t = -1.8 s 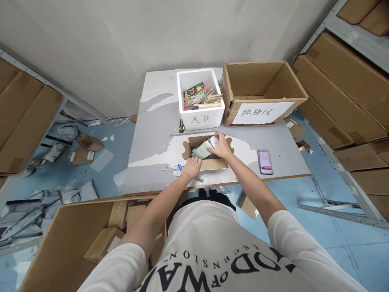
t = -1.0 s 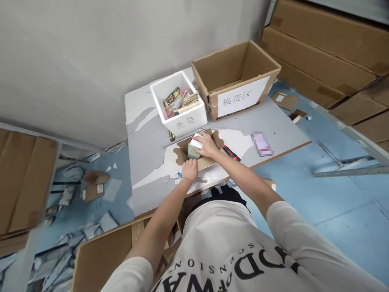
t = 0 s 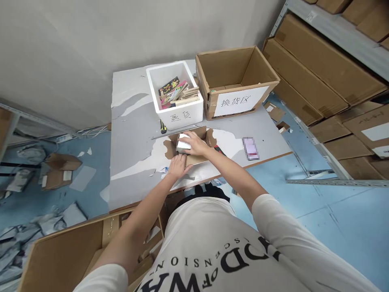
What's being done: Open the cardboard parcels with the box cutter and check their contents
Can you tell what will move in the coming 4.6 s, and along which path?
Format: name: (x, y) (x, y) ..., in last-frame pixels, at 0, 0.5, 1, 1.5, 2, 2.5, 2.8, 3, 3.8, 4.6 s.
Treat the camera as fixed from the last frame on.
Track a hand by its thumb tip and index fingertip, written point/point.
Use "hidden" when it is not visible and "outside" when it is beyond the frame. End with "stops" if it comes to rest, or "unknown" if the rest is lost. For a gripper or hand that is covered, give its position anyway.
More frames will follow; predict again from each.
small brown cardboard parcel: (190, 148) (192, 148) (191, 147) (191, 145) (187, 135) stops
green and white product box: (184, 144) (185, 144) (186, 145) (191, 131) (202, 159) (198, 159) (199, 160) (197, 161) (197, 161) (200, 159)
left hand: (193, 165)/(188, 157) (191, 163)/(187, 157) (189, 163)/(187, 157) (188, 158)/(186, 153) (184, 151)/(182, 144) (199, 172)/(190, 151) (201, 168)/(195, 155) (201, 168)/(194, 156) (200, 168)/(194, 155) (202, 166)/(196, 152)
right hand: (184, 151)/(179, 141) (186, 154)/(178, 144) (190, 152)/(180, 143) (197, 139)/(187, 127) (208, 166)/(197, 159) (203, 168)/(193, 160) (199, 170)/(191, 156) (197, 170)/(189, 155) (197, 167)/(192, 160) (214, 160)/(209, 155)

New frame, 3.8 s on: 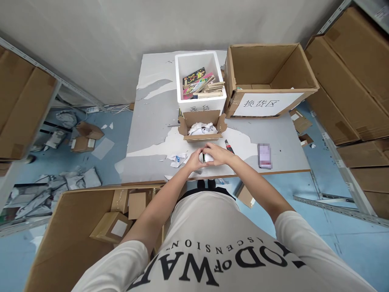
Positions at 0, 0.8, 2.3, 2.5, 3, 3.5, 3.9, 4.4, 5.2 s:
green and white product box: (207, 157) (212, 156) (210, 157) (209, 157) (209, 158) (208, 157) (206, 157) (208, 158) (190, 149)
light blue thermos bottle: hidden hidden (209, 155) (210, 156) (208, 156) (207, 156) (207, 155) (214, 148) (229, 140)
right hand: (207, 163)/(203, 155) (225, 161)/(221, 154) (215, 143)/(213, 144) (215, 150)/(213, 149) (208, 161)/(210, 152) (209, 158)/(208, 152) (210, 159)/(208, 152) (217, 148)/(219, 142) (235, 143)/(238, 136)

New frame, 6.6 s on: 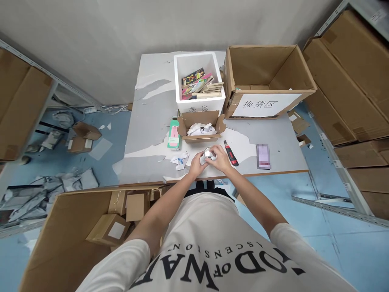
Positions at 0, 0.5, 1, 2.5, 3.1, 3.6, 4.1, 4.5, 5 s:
light blue thermos bottle: (207, 156) (206, 156) (212, 162) (220, 148) (219, 149) (219, 148) (220, 149) (219, 152) (225, 147)
left hand: (210, 164)/(205, 152) (210, 162)/(206, 152) (213, 155)/(212, 146) (214, 170)/(209, 163) (201, 160)/(218, 166) (214, 168)/(210, 160) (202, 160)/(220, 167) (208, 164)/(215, 163) (182, 148)/(170, 138)
right hand: (207, 160)/(208, 154) (212, 163)/(211, 151) (214, 152)/(210, 142) (233, 129)/(228, 125) (242, 134)/(232, 123) (231, 130)/(229, 126) (244, 131)/(230, 124) (230, 135)/(226, 129) (237, 135)/(237, 128)

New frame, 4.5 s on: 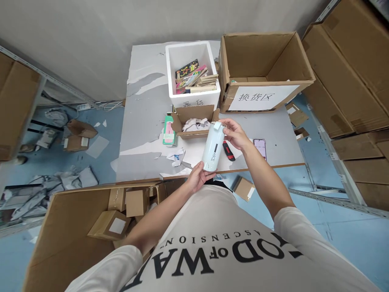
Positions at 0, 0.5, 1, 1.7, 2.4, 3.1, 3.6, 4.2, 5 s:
green and white product box: (168, 131) (169, 129) (161, 127) (195, 158) (203, 157) (202, 156) (200, 156) (197, 160) (197, 161)
light blue thermos bottle: (213, 148) (219, 143) (223, 149) (220, 139) (208, 154) (200, 157) hidden hidden hidden
left hand: (203, 160)/(210, 159) (178, 145)/(164, 134) (172, 142)/(157, 135) (194, 166)/(189, 153) (202, 165)/(200, 153) (205, 167)/(198, 151) (202, 165)/(198, 155) (198, 164)/(195, 153) (203, 171)/(192, 151)
right hand: (223, 131)/(221, 124) (231, 130)/(232, 123) (235, 141)/(235, 132) (235, 144)/(242, 128) (214, 159)/(210, 150) (202, 160)/(202, 152) (209, 160)/(214, 140) (199, 168)/(197, 151) (199, 169)/(195, 153)

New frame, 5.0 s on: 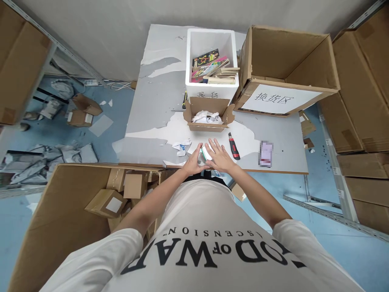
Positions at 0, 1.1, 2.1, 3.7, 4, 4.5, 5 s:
small brown cardboard parcel: (208, 115) (208, 115) (208, 115) (209, 144) (208, 144) (211, 134) (211, 148)
green and white product box: (205, 154) (322, 51) (291, 82) (303, 83) stops
crumpled white and blue label scrap: (181, 148) (181, 148) (188, 140) (179, 150) stops
left hand: (208, 165)/(201, 143) (199, 153)/(192, 137) (196, 143)/(189, 134) (197, 163)/(192, 151) (194, 160)/(192, 154) (194, 145)/(187, 134) unknown
right hand: (205, 162)/(204, 145) (324, 53)/(362, 27) (287, 80)/(303, 79) (220, 164)/(225, 152) (223, 162)/(225, 152) (229, 147)/(235, 135) (226, 158)/(231, 150)

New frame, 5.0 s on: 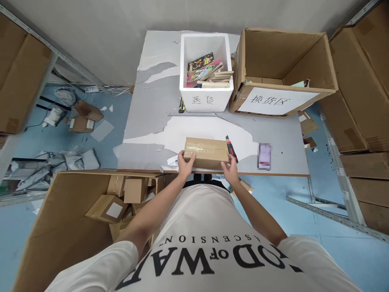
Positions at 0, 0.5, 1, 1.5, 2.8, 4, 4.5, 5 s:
small brown cardboard parcel: (206, 152) (205, 153) (202, 156) (201, 156) (205, 156) hidden (267, 212) (249, 195)
red and black box cutter: (232, 149) (230, 148) (208, 147) (197, 156) (253, 147) (242, 151) stops
right hand: (222, 163)/(227, 154) (231, 156)/(235, 150) (218, 151)/(209, 141) (208, 158)/(194, 155) (263, 161)/(254, 148) unknown

